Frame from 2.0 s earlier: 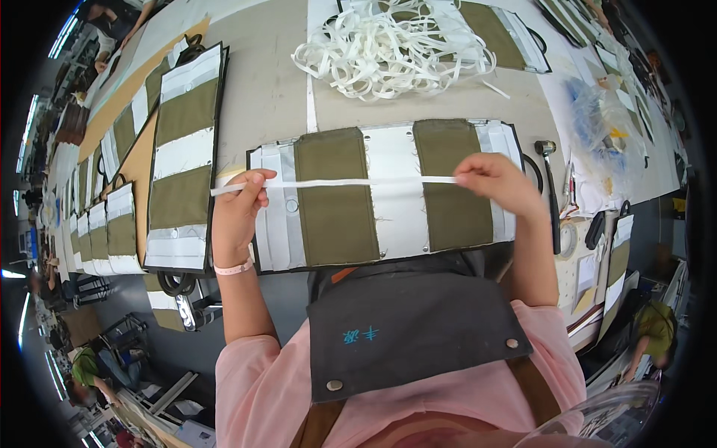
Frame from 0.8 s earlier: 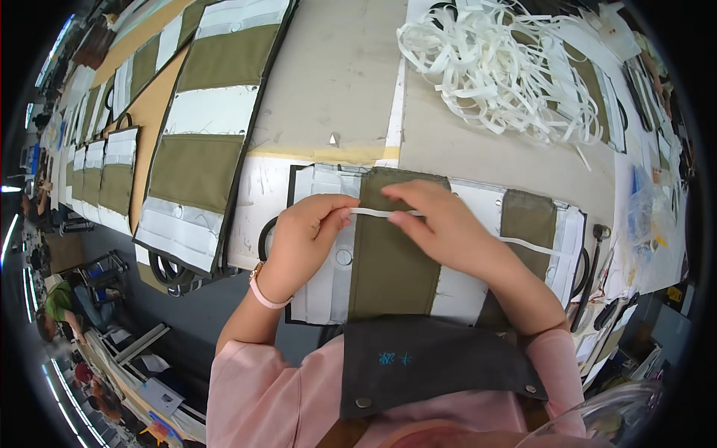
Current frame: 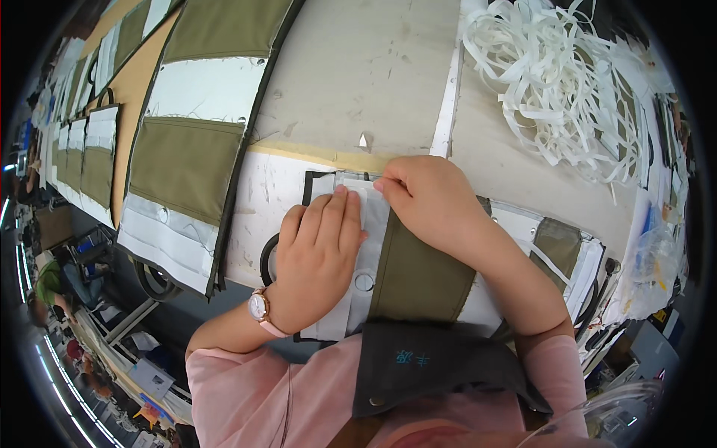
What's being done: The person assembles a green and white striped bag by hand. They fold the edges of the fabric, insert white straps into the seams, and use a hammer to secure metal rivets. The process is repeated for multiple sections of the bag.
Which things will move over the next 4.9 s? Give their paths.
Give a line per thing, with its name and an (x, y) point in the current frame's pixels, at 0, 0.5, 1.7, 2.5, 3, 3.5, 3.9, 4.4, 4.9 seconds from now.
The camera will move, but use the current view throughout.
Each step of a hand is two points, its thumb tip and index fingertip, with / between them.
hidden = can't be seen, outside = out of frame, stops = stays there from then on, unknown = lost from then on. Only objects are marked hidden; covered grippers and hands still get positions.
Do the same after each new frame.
thin white strap: (482, 226) (484, 225) (492, 216) (481, 205) (515, 216) (507, 229) (505, 216) stops
left hand: (356, 237)/(353, 194) (354, 237)/(357, 187) (387, 247)/(378, 187) (411, 221)/(397, 173) (405, 230)/(390, 176) (398, 238)/(383, 183) (393, 240)/(382, 184) (391, 242)/(383, 186) (434, 259)/(434, 188)
right hand: (380, 183)/(396, 190) (381, 185)/(392, 193) (436, 211)/(417, 192) (436, 192)/(415, 178) (501, 215)/(481, 204) (499, 238)/(482, 228) (498, 226)/(482, 213) (500, 225)/(485, 214) (491, 226)/(482, 216)

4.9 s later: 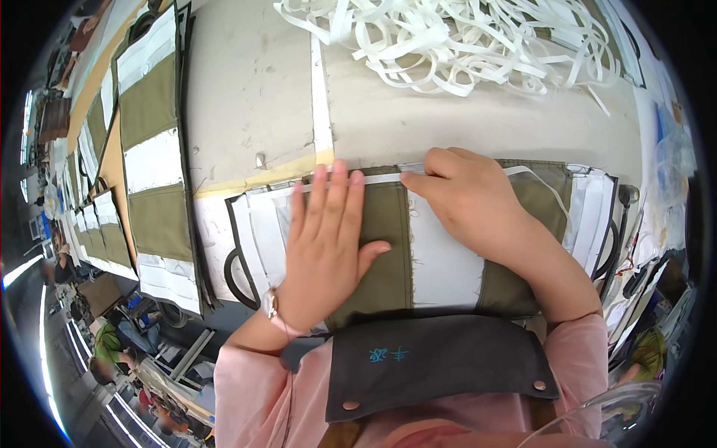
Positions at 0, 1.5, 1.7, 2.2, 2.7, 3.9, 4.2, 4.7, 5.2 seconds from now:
left hand: (378, 243)/(346, 174) (405, 244)/(404, 177) (395, 235)/(405, 178) (443, 208)/(468, 173) (455, 232)/(491, 185) (508, 218)/(551, 177) (529, 208)/(558, 179) (532, 198)/(564, 179) (477, 203)/(509, 162)
right hand: (428, 192)/(414, 184) (495, 166)/(513, 173) (494, 167)/(512, 174) (526, 171)/(543, 178) (550, 172)/(559, 180) (576, 174)/(582, 181) (581, 176)/(588, 180) (576, 202)/(579, 179) (564, 199)/(563, 167)

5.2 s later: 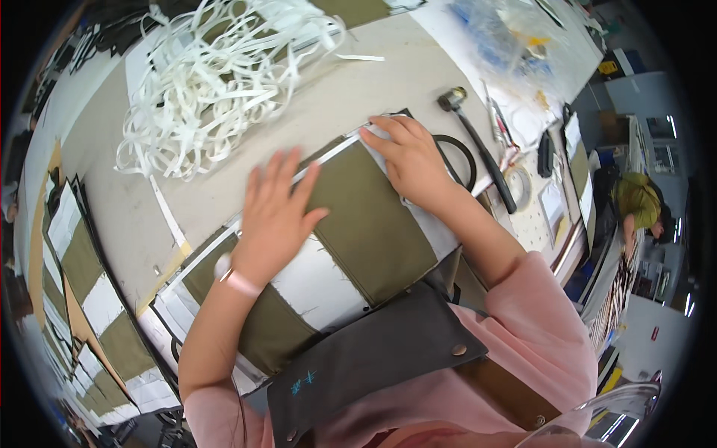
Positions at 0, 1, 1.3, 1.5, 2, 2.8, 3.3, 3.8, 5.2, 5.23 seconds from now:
thin white strap: (264, 205) (276, 213) (266, 221) (270, 220) (273, 217) stops
left hand: (314, 214)/(313, 168) (217, 309)/(190, 287) (213, 311)/(186, 289) (206, 310)/(186, 293) (183, 305)/(171, 289) (201, 310)/(182, 290) (206, 308)/(180, 288) (193, 315)/(188, 286) stops
right hand: (394, 155)/(370, 134) (203, 274)/(195, 269) (198, 277)/(187, 276) (199, 275)/(186, 275) (203, 280)/(193, 281) (203, 268)/(193, 267) (213, 276)/(205, 278) (204, 274)/(197, 274) (212, 284)/(201, 281) (211, 284)/(200, 281)

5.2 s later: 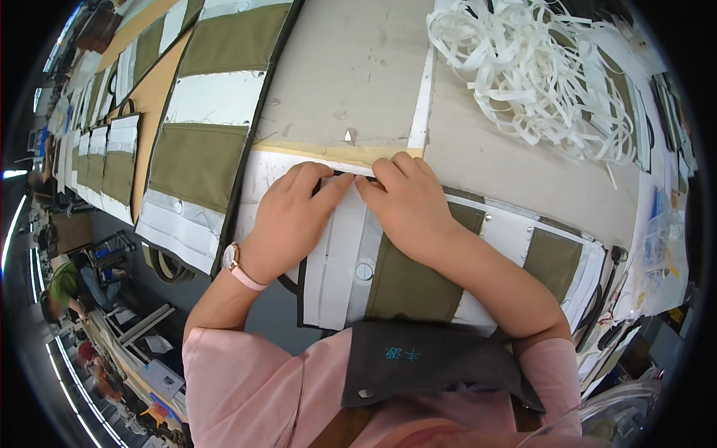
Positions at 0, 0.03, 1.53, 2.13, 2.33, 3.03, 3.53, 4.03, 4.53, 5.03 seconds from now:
left hand: (325, 202)/(342, 177) (324, 203)/(342, 178) (368, 223)/(368, 180) (376, 222)/(374, 184) (391, 227)/(391, 183) (385, 223)/(385, 183) (376, 213)/(381, 177) (372, 188)/(375, 173) (401, 237)/(411, 199) (408, 236)/(407, 193)
right hand: (376, 201)/(370, 189) (376, 200)/(369, 187) (384, 184)/(381, 180) (403, 183)/(405, 173) (401, 180)/(407, 176) (400, 186)/(398, 184) (400, 210)/(392, 197) (435, 202)/(439, 198) (437, 210)/(438, 202) (436, 209)/(437, 202)

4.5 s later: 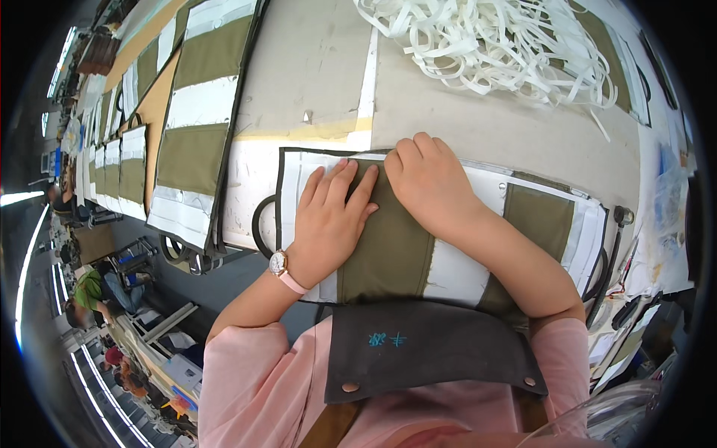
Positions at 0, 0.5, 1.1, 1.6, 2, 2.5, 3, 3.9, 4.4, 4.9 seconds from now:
left hand: (370, 206)/(373, 167) (378, 205)/(368, 162) (378, 206)/(368, 163) (378, 210)/(376, 163) (378, 203)/(374, 159) (379, 203)/(374, 160) (366, 195)/(357, 157) (399, 212)/(399, 167) (379, 196)/(380, 158) (400, 201)/(399, 162)
right hand: (403, 177)/(402, 168) (401, 175)/(398, 168) (411, 179)/(410, 172) (410, 173)/(407, 169) (415, 158)/(412, 151) (399, 172)/(393, 163) (398, 183)/(393, 171) (429, 184)/(426, 180) (418, 183)/(407, 165) (424, 200)/(419, 186)

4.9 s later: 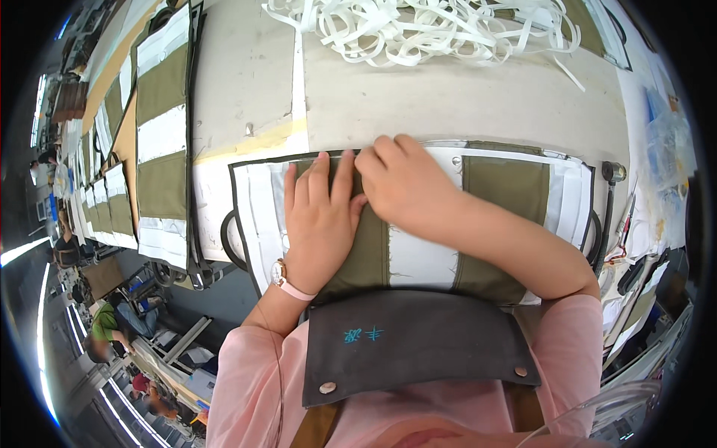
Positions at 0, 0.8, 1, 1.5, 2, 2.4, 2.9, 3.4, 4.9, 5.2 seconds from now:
green and white striped bag panel: (425, 218) (424, 217) (424, 218) (425, 221) (398, 210) (390, 213) (383, 211) (393, 213) (400, 205) (402, 211)
thin white strap: (425, 150) (424, 150) (425, 151) (426, 153) (399, 138) (388, 133) (384, 134) (395, 136) (408, 137) (407, 142)
left hand: (355, 193)/(345, 154) (384, 201)/(377, 156) (384, 199)/(371, 154) (374, 196)/(363, 157) (343, 204)/(334, 170) (328, 224)/(323, 192) (325, 228)/(317, 196) (328, 225)/(322, 196) (226, 193)/(222, 197) (217, 199)/(216, 208)
right hand: (380, 187)/(372, 174) (388, 148)/(384, 146) (396, 174)/(394, 170) (402, 173)/(395, 162) (365, 176)/(364, 158) (363, 173)/(362, 162) (366, 148)/(362, 146) (374, 131)/(375, 133) (416, 143)/(416, 128) (415, 147)/(419, 136)

